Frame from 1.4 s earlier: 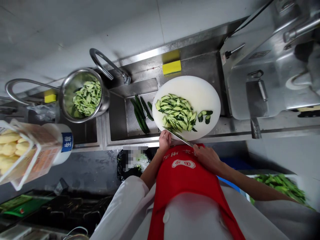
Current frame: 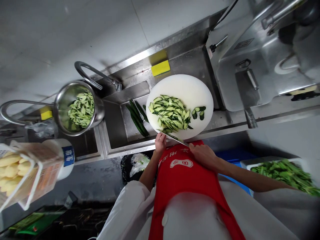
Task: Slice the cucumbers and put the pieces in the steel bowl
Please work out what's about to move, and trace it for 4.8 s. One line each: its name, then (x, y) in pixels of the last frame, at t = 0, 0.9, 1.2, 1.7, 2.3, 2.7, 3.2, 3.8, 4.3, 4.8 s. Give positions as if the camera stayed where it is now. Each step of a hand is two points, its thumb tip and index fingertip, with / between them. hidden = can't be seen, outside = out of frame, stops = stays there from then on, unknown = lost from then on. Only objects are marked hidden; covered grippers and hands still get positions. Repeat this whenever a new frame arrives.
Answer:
steel cleaver with black handle: (176, 139) (176, 138) (178, 138) (179, 139) (172, 137) (176, 133) (180, 134) (184, 113) (199, 115) (219, 120)
short cucumber chunk: (200, 109) (200, 109) (200, 109) (202, 106) (150, 142) (164, 132) (164, 132) (163, 132) hidden hidden
left hand: (165, 135)/(167, 136) (165, 135)/(167, 134) (158, 131)/(158, 129) (204, 107)/(206, 104) (150, 137)/(149, 140) (165, 129)/(164, 129) (163, 131)/(165, 131) (168, 126)/(161, 111) (194, 126)/(196, 107) (163, 124)/(166, 122)
right hand: (193, 148)/(191, 148) (193, 147)/(191, 147) (197, 147)/(193, 146) (190, 149)/(188, 144) (187, 144)/(187, 144) (190, 141)/(190, 140) (194, 144)/(193, 144) (199, 127)/(201, 125) (210, 125)/(209, 121) (237, 137)/(239, 132)

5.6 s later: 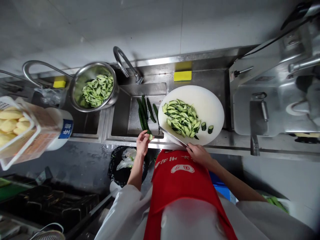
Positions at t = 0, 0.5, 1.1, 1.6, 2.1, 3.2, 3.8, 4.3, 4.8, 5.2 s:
steel cleaver with black handle: (175, 139) (184, 138) (184, 146) (179, 142) (178, 142) (177, 140) (176, 139) (181, 145) (183, 141) (182, 137)
short cucumber chunk: (149, 137) (170, 133) (170, 134) (170, 133) (168, 133) (168, 132) (167, 133) hidden hidden hidden
short cucumber chunk: (203, 126) (203, 126) (203, 126) (203, 126) (203, 126) (203, 126) (203, 126) (203, 126) (189, 117) (168, 130)
left hand: (149, 135)/(147, 131) (170, 131)/(168, 131) (171, 133)/(173, 133) (171, 133)/(173, 132) (169, 133)/(171, 133) (169, 134)/(172, 133) (169, 134)/(172, 133) (202, 122)/(208, 123) (194, 119)/(195, 114) (173, 130)/(169, 129)
right hand: (187, 148)/(189, 150) (193, 151)/(195, 153) (195, 159)/(193, 159) (188, 157)/(188, 157) (187, 156)/(187, 156) (184, 155)/(185, 154) (183, 151)/(184, 152) (186, 158)/(189, 156) (191, 155)/(192, 152) (192, 150)/(193, 151)

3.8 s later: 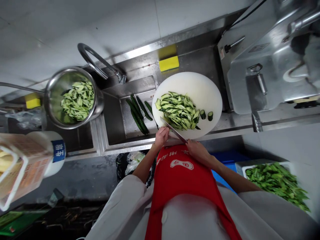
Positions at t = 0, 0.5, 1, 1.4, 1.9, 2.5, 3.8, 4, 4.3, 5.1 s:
steel cleaver with black handle: (178, 134) (184, 140) (186, 135) (184, 130) (184, 133) (183, 135) (181, 134) (179, 135) (181, 135) (187, 140)
short cucumber chunk: (203, 115) (203, 115) (187, 109) (167, 127) (171, 130) (172, 130) (171, 130) (169, 129) (169, 130) hidden
left hand: (169, 131)/(172, 129) (201, 111)/(208, 111) (194, 110)/(193, 104) (172, 126)/(168, 126) (171, 129)/(173, 129) (171, 129)/(173, 128) (170, 131)/(172, 130) (170, 131)/(172, 130) (170, 131)/(172, 131) (186, 117)/(188, 115)
right hand: (188, 145)/(189, 145) (192, 152)/(195, 148) (196, 147)/(197, 144) (197, 142)/(198, 143) (198, 144)/(198, 144) (197, 149)/(198, 148) (193, 147)/(194, 148) (193, 147)/(194, 148) (192, 146)/(193, 147) (196, 148)/(197, 148)

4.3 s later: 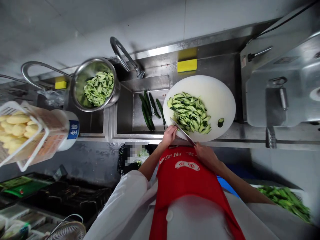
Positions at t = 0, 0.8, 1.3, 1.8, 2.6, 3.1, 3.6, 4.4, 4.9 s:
steel cleaver with black handle: (186, 136) (193, 141) (195, 139) (194, 121) (197, 131) (195, 132) stops
short cucumber chunk: (221, 123) (221, 123) (225, 117) (153, 140) (186, 129) stops
bunch of cucumber slices: (190, 113) (190, 113) (190, 113) (194, 106) (193, 110) stops
left hand: (176, 130)/(179, 130) (196, 117)/(198, 116) (228, 121)/(230, 117) (159, 138)/(155, 137) (185, 128)/(185, 127) stops
right hand: (196, 148)/(197, 150) (201, 151)/(201, 151) (202, 143)/(202, 143) (209, 130)/(210, 132) (207, 141)/(207, 141) (208, 147)/(206, 144) (208, 148)/(208, 147) stops

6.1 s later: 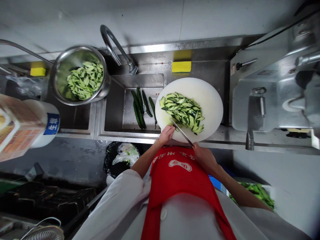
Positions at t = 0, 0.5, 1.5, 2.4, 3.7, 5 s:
steel cleaver with black handle: (184, 135) (184, 135) (206, 130) hidden (212, 122) (55, 63)
bunch of cucumber slices: (183, 111) (183, 111) (183, 111) (195, 110) (211, 106) (32, 70)
left hand: (174, 131)/(177, 129) (174, 131)/(177, 129) (201, 140)/(207, 126) (204, 117)/(197, 102) (220, 118)/(220, 101) (62, 66)/(65, 58)
right hand: (194, 149)/(194, 149) (193, 149)/(193, 149) (215, 143)/(217, 140) unknown

